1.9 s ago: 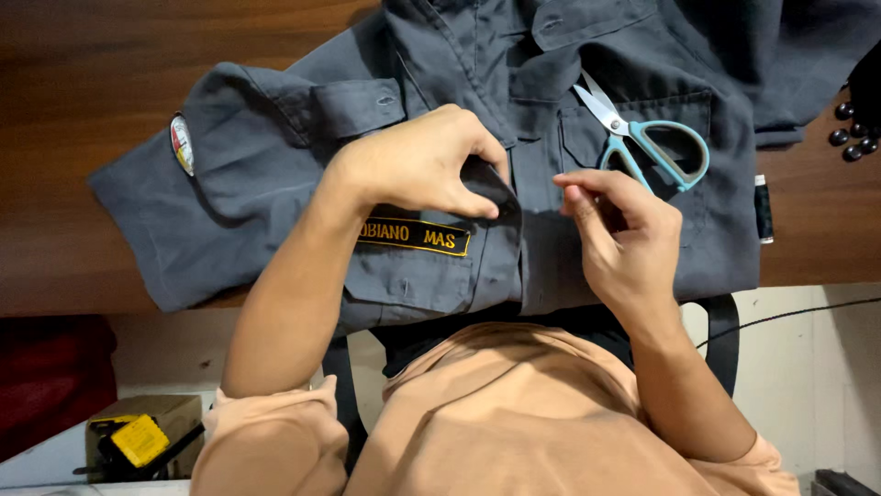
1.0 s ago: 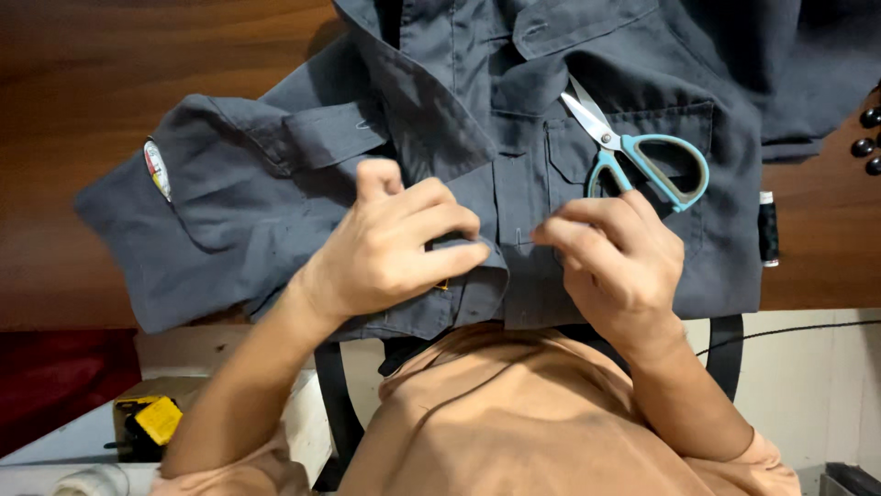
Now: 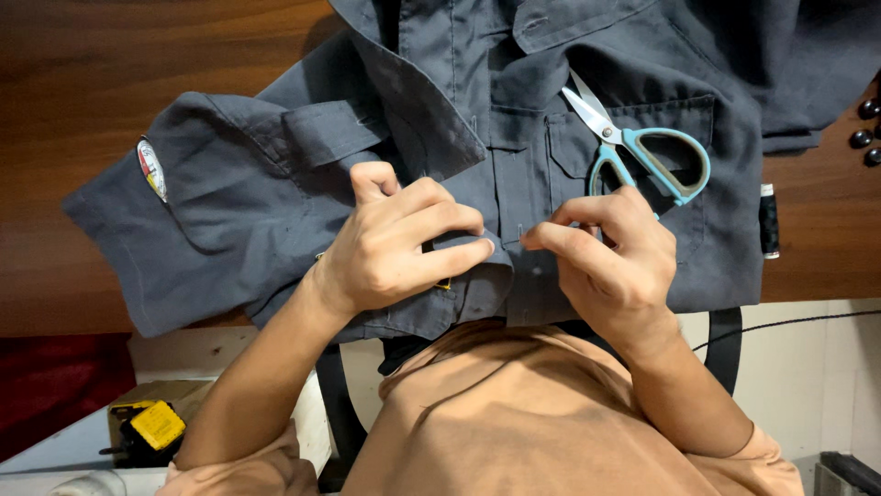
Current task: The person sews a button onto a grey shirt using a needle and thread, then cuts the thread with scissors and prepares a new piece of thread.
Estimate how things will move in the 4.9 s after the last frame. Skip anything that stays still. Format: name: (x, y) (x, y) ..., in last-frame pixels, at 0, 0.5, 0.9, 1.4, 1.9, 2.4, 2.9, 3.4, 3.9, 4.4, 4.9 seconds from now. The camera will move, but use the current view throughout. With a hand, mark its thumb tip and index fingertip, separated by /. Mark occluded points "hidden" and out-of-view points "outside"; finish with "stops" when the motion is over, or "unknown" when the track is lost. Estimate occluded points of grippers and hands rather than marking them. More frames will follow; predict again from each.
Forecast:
sewing needle with thread: (513, 242) (514, 242) (513, 240) (515, 241) (505, 243) (507, 223) (509, 224) (615, 213) (562, 222) (527, 224) (525, 226)
black button: hidden hidden hidden hidden hidden hidden hidden (519, 190) (525, 206) (519, 208) (520, 211)
left hand: (473, 257)/(482, 251) (474, 254)/(484, 251) (476, 252)/(486, 249) (476, 255)/(486, 249) (479, 252)/(489, 246) (492, 232)/(510, 205) (509, 215)/(516, 180) (509, 190)/(513, 174) (509, 201)/(515, 190) (512, 198)/(505, 196) (520, 201)/(516, 190)
right hand: (558, 230)/(532, 233) (561, 231)/(533, 230) (556, 229)/(531, 229) (558, 227)/(533, 229) (542, 234)/(519, 233) (541, 230)/(533, 211) (526, 223)/(531, 215) (640, 210)/(628, 209) (578, 226)/(578, 220) (541, 234)/(557, 214) (528, 234)/(542, 224)

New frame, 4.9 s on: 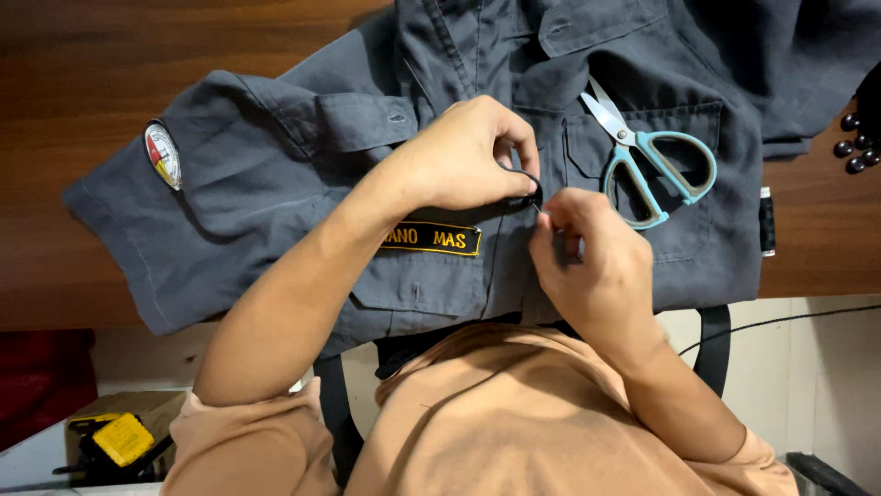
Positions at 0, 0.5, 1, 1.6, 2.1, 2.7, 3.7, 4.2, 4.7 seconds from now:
sewing needle with thread: (537, 208) (529, 217) (514, 238) (518, 229) (519, 204) (612, 175) (550, 182) (564, 176) (554, 167)
left hand: (529, 189)/(525, 179) (524, 193)/(529, 182) (506, 235)/(519, 213) (509, 251)/(496, 211) (496, 241)/(507, 204) (485, 227)/(486, 223) (454, 157)/(492, 106) (473, 174)/(479, 162) (490, 201)/(489, 193)
right hand: (539, 217)/(554, 205) (522, 231)/(556, 208) (530, 235)/(516, 224) (521, 225)/(511, 225) (528, 200)/(520, 206) (625, 172)/(616, 176) (551, 187)/(551, 190) (563, 182)/(559, 189) (549, 180)/(554, 183)

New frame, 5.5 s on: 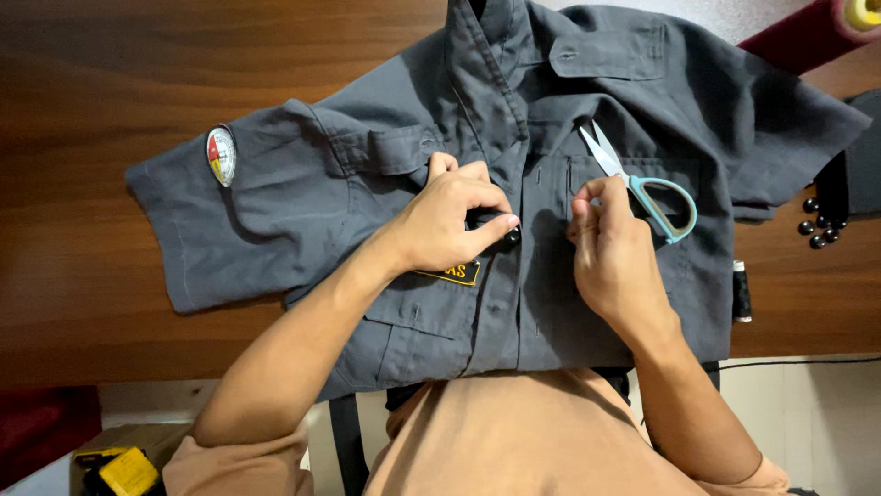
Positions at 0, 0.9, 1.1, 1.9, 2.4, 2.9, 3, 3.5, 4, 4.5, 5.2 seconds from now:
grey uniform shirt: (496, 203) (494, 205) (496, 206) (497, 205) (496, 206) (498, 203) (498, 203) (498, 201) (498, 199) (501, 199) (513, 198)
sewing needle with thread: (589, 201) (564, 217) (530, 231) (521, 237) (522, 236) (519, 236) (519, 236) (521, 233) (520, 232) (522, 233) (534, 249)
left hand: (512, 230)/(504, 231) (503, 232)/(501, 227) (503, 233)/(501, 228) (504, 235)/(502, 228) (504, 236)/(503, 229) (504, 236)/(505, 229) (504, 236)/(505, 229) (503, 234)/(507, 227) (505, 231)/(506, 224) (499, 249)/(506, 234) (506, 247)/(506, 250)
right hand: (579, 201)/(584, 202) (565, 221)/(566, 219) (545, 230)/(547, 230) (539, 232)/(539, 230) (544, 231)/(541, 231) (538, 228)/(538, 228) (536, 228)/(538, 228) (537, 222)/(539, 222) (534, 221)/(536, 221) (542, 224)/(539, 223) (554, 249)/(556, 238)

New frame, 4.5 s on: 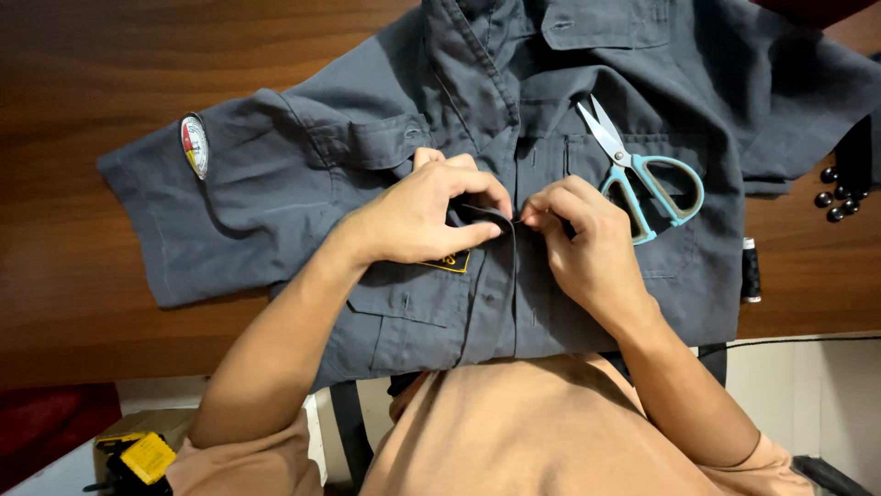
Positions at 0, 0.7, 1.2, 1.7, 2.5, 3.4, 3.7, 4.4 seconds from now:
sewing needle with thread: (518, 220) (530, 237) (525, 237) stops
left hand: (493, 238)/(501, 222) (501, 236)/(500, 240) stops
right hand: (539, 210)/(535, 210) (551, 237)/(552, 226) (553, 235)/(545, 227) stops

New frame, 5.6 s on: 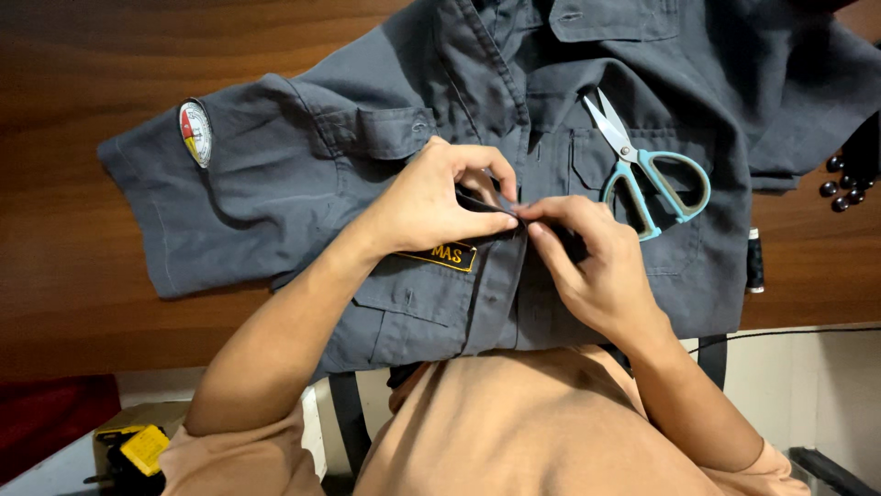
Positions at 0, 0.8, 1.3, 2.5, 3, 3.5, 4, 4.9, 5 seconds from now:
sewing needle with thread: (520, 216) (643, 198) (606, 213) (527, 231) (526, 240) (515, 253) (607, 193) (620, 177) (620, 177)
left hand: (508, 223)/(504, 200) (508, 213)/(508, 196) (509, 225)/(510, 212) (522, 226)/(520, 218) (521, 228)/(523, 217) (512, 252)/(518, 239) (504, 263)/(510, 250) (512, 218)/(509, 211) (512, 219)/(509, 211)
right hand: (531, 231)/(530, 212) (654, 203)/(644, 203) (613, 206)/(615, 211) (523, 235)/(542, 233) (525, 260)/(553, 227) (531, 236)/(515, 239) (612, 195)/(599, 197) (634, 180)/(618, 191) (635, 179)/(619, 190)

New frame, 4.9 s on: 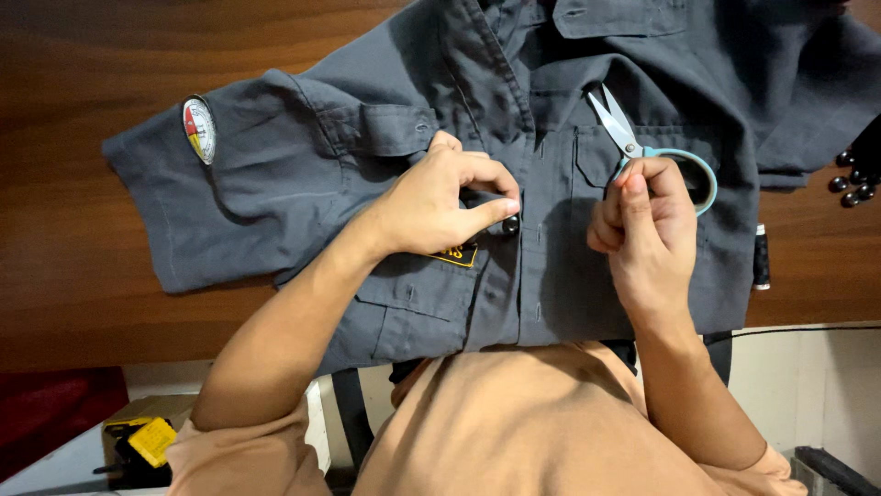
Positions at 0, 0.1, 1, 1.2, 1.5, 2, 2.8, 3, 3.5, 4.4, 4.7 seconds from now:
grey uniform shirt: (500, 176) (498, 177) (498, 170) (495, 169) (487, 171) (484, 179) (482, 180) (484, 181) (480, 179) (479, 180) (475, 184)
sewing needle with thread: (622, 174) (622, 173) (627, 201) (628, 207) (628, 215) (567, 209) (573, 211) (579, 206) (581, 207) (488, 220) (518, 176)
black button: (511, 225) (509, 223) (527, 217) (522, 214) hidden hidden hidden hidden hidden hidden hidden
left hand: (512, 215)/(509, 207) (512, 215)/(509, 207) (527, 216)/(492, 210) (546, 258)/(507, 221) (506, 242)/(502, 235) (480, 233)/(480, 230) (471, 247)/(460, 197) (478, 264)/(456, 203) (476, 273)/(473, 211) (476, 232)/(472, 207) (492, 275)/(466, 219)
right hand: (636, 176)/(619, 187) (637, 176)/(620, 186) (652, 187)/(632, 195) (650, 192)/(632, 201) (655, 195)/(636, 208) (575, 202)/(566, 210) (585, 198)/(575, 203) (591, 196)/(581, 202) (595, 195)/(584, 205) (502, 217)/(494, 228) (521, 173)/(517, 184)

